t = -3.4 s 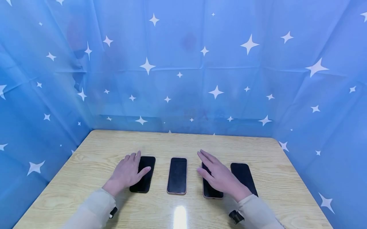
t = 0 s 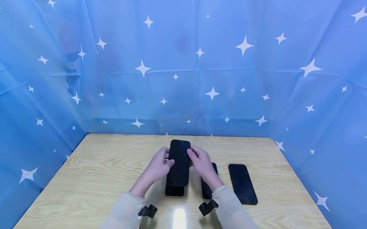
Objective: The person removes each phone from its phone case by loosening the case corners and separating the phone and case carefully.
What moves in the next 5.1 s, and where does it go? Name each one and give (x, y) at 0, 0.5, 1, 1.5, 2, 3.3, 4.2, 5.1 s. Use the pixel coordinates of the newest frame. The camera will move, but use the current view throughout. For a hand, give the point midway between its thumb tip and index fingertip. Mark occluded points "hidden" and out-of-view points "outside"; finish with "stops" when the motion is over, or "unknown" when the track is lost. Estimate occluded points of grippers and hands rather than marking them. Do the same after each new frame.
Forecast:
black smartphone: (178, 163) (185, 158) (186, 156) (189, 159) (187, 159) (182, 153) (176, 147) (176, 147)
black phone case: (178, 163) (185, 158) (186, 156) (189, 159) (187, 159) (182, 153) (176, 147) (176, 147)
left hand: (178, 158) (184, 155) (187, 158) (189, 161) (188, 161) (182, 155) (177, 150) (176, 150)
right hand: (191, 151) (197, 145) (199, 141) (205, 144) (206, 144) (196, 146) (190, 157) (191, 157)

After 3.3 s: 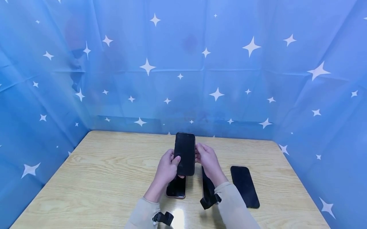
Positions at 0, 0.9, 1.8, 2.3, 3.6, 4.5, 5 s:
black smartphone: (185, 154) (179, 148) (179, 147) (178, 147) (177, 148) (180, 150) (180, 152)
black phone case: (185, 154) (179, 148) (179, 148) (178, 147) (175, 149) (167, 150) (166, 152)
left hand: (185, 156) (180, 151) (179, 150) (177, 149) (177, 152) (174, 153) (170, 155)
right hand: (199, 147) (193, 158) (194, 158) (193, 159) (187, 165) (191, 168) (193, 167)

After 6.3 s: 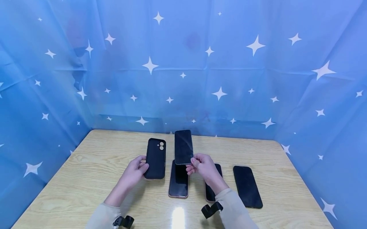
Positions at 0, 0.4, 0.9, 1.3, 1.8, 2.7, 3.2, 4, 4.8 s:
black smartphone: (184, 147) (181, 146) (179, 145) (178, 145) (175, 144) stops
black phone case: (155, 158) (152, 161) (150, 163) (151, 164) (151, 165) (150, 164) (150, 164) (149, 164) (151, 169)
left hand: (154, 162) (151, 164) (148, 166) (149, 168) (149, 168) (148, 168) (148, 168) (147, 168) (148, 172)
right hand: (196, 162) (191, 159) (188, 156) (186, 154) (183, 153) (180, 151) (180, 153) (185, 156) (189, 149)

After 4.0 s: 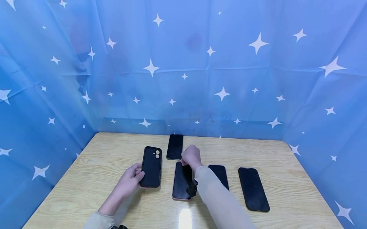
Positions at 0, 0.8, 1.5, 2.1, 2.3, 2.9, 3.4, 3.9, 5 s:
black phone case: (151, 167) (153, 172) (154, 179) stops
left hand: (150, 170) (151, 174) (152, 180) (151, 181) (151, 181) (152, 178) (165, 175) (181, 179) (187, 181)
right hand: (188, 157) (192, 151) (194, 155) (195, 157) (196, 158) (197, 158) (200, 158) (202, 158) (205, 159)

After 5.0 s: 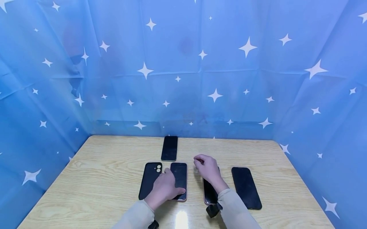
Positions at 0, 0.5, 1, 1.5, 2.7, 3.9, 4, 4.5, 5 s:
black smartphone: (179, 181) (181, 179) (182, 177) (184, 169) (192, 166) (191, 164) (192, 164) (189, 162) (179, 156)
pink phone case: (179, 181) (181, 180) (182, 178) (184, 170) (192, 167) (191, 164) (192, 164) (189, 163) (179, 156)
left hand: (181, 182) (182, 180) (182, 179) (183, 172) (193, 169) (192, 167) (192, 167) (190, 165) (179, 159)
right hand: (199, 159) (200, 159) (200, 158) (200, 153) (208, 149) (209, 147) (209, 147) (203, 146) (195, 156)

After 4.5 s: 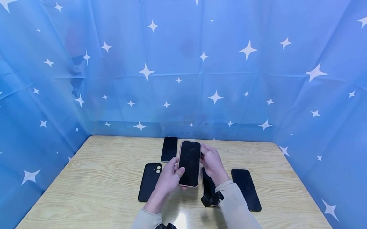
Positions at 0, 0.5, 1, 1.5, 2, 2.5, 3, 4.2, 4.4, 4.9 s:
black smartphone: (189, 163) (179, 157) (174, 152) (174, 151) (176, 151) (178, 151) (176, 153) stops
pink phone case: (189, 164) (179, 157) (174, 153) (174, 152) (176, 152) (178, 152) (176, 153) (174, 155) (173, 155) (165, 151)
left hand: (190, 166) (179, 160) (175, 156) (175, 155) (177, 155) (178, 155) (176, 156) (176, 158) stops
right hand: (203, 148) (195, 157) (190, 164) (189, 163) (191, 163) (192, 163) (191, 166) (187, 171) stops

